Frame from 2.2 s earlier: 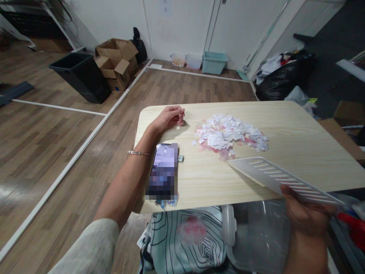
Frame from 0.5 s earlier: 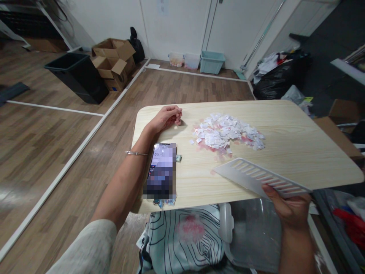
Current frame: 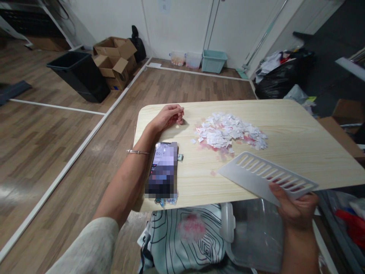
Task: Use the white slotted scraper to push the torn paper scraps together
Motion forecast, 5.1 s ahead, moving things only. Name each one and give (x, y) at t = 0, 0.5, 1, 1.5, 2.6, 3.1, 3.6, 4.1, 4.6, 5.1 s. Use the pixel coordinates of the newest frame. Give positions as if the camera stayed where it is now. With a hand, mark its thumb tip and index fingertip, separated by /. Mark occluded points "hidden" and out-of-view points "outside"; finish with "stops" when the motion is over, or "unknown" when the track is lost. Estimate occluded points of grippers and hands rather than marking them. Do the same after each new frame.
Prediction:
white slotted scraper: (263, 177) (260, 178) (252, 183) (259, 187) (248, 187) (240, 200) (246, 194) (234, 208) (234, 213) (231, 231)
small pink paper scrap: (213, 173) (210, 174) (204, 178) (204, 179) (203, 176) (200, 174) (199, 176) stops
right hand: (265, 180)/(272, 184) (263, 181)/(268, 183) (255, 184)/(261, 184) (257, 189)/(260, 185) (247, 190)/(243, 191) (246, 205)/(235, 194) (246, 196)/(239, 188) (241, 211)/(233, 202) (244, 215)/(233, 206) (243, 229)/(228, 219)

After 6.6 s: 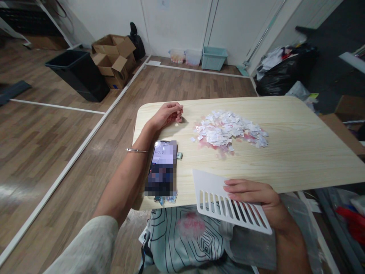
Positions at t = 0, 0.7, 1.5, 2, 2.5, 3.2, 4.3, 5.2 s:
white slotted scraper: (229, 201) (235, 210) (231, 229) (231, 235) (234, 223) (243, 179) hidden (241, 174)
right hand: (236, 205)/(229, 197) (245, 215)/(230, 204) (244, 229)/(229, 219) (244, 235)/(229, 225) (252, 223)/(232, 212) (248, 185)/(250, 199) unknown

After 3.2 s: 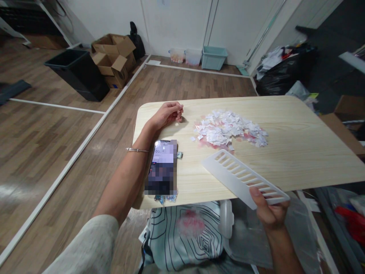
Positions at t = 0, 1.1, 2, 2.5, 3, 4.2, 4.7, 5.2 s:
white slotted scraper: (242, 178) hidden (241, 173) (259, 177) (257, 175) (234, 187) (233, 188) (237, 197)
left hand: (183, 106)/(181, 111) (182, 106)/(181, 112) (184, 105)/(181, 111) (184, 106)/(181, 111) (184, 106)/(181, 111) (184, 118)/(184, 118) (184, 117)/(185, 118) (184, 115)/(184, 117)

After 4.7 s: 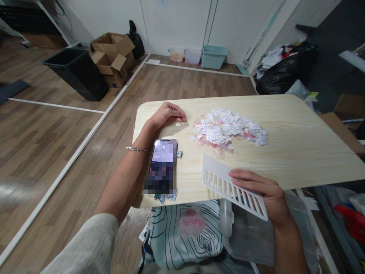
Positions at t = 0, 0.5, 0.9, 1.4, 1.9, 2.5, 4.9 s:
white slotted scraper: (233, 186) (237, 196) (242, 192) (228, 196) (232, 207) (234, 219) hidden
left hand: (184, 116)/(185, 117) (184, 114)/(184, 116) (184, 113)/(184, 115) (183, 116)/(182, 115) (181, 115)/(181, 115) (180, 120)/(171, 113) (176, 120)/(178, 121)
right hand: (234, 192)/(232, 182) (240, 199)/(234, 191) (247, 196)/(237, 186) (231, 197)/(226, 190) (237, 211)/(230, 201) (243, 219)/(232, 209) unknown

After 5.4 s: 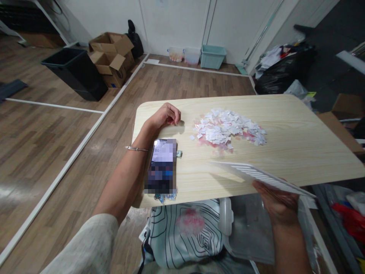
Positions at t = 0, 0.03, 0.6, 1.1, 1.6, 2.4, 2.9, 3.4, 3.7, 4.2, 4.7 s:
white slotted scraper: hidden hidden (250, 176) (249, 176) (246, 180) (242, 182) (242, 188) (258, 177) (254, 176) (251, 178) (257, 174)
left hand: (174, 120)/(175, 123) (174, 120)/(175, 123) (175, 119)/(174, 123) (174, 119)/(172, 122) (173, 119)/(174, 120) (181, 107)/(166, 112) (180, 113)/(181, 113) (185, 117)/(183, 116) (187, 119)/(185, 119) (190, 125)/(191, 126) (191, 125)/(191, 125)

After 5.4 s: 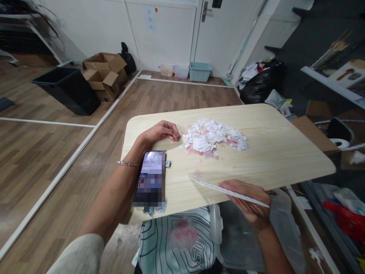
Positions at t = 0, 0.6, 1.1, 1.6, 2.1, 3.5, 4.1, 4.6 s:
white slotted scraper: (229, 191) (234, 186) (243, 192) (237, 196) (229, 201) (217, 223) (214, 236) (210, 231)
right hand: (228, 191)/(224, 189) (230, 189)/(228, 185) (241, 193)/(238, 190) unknown

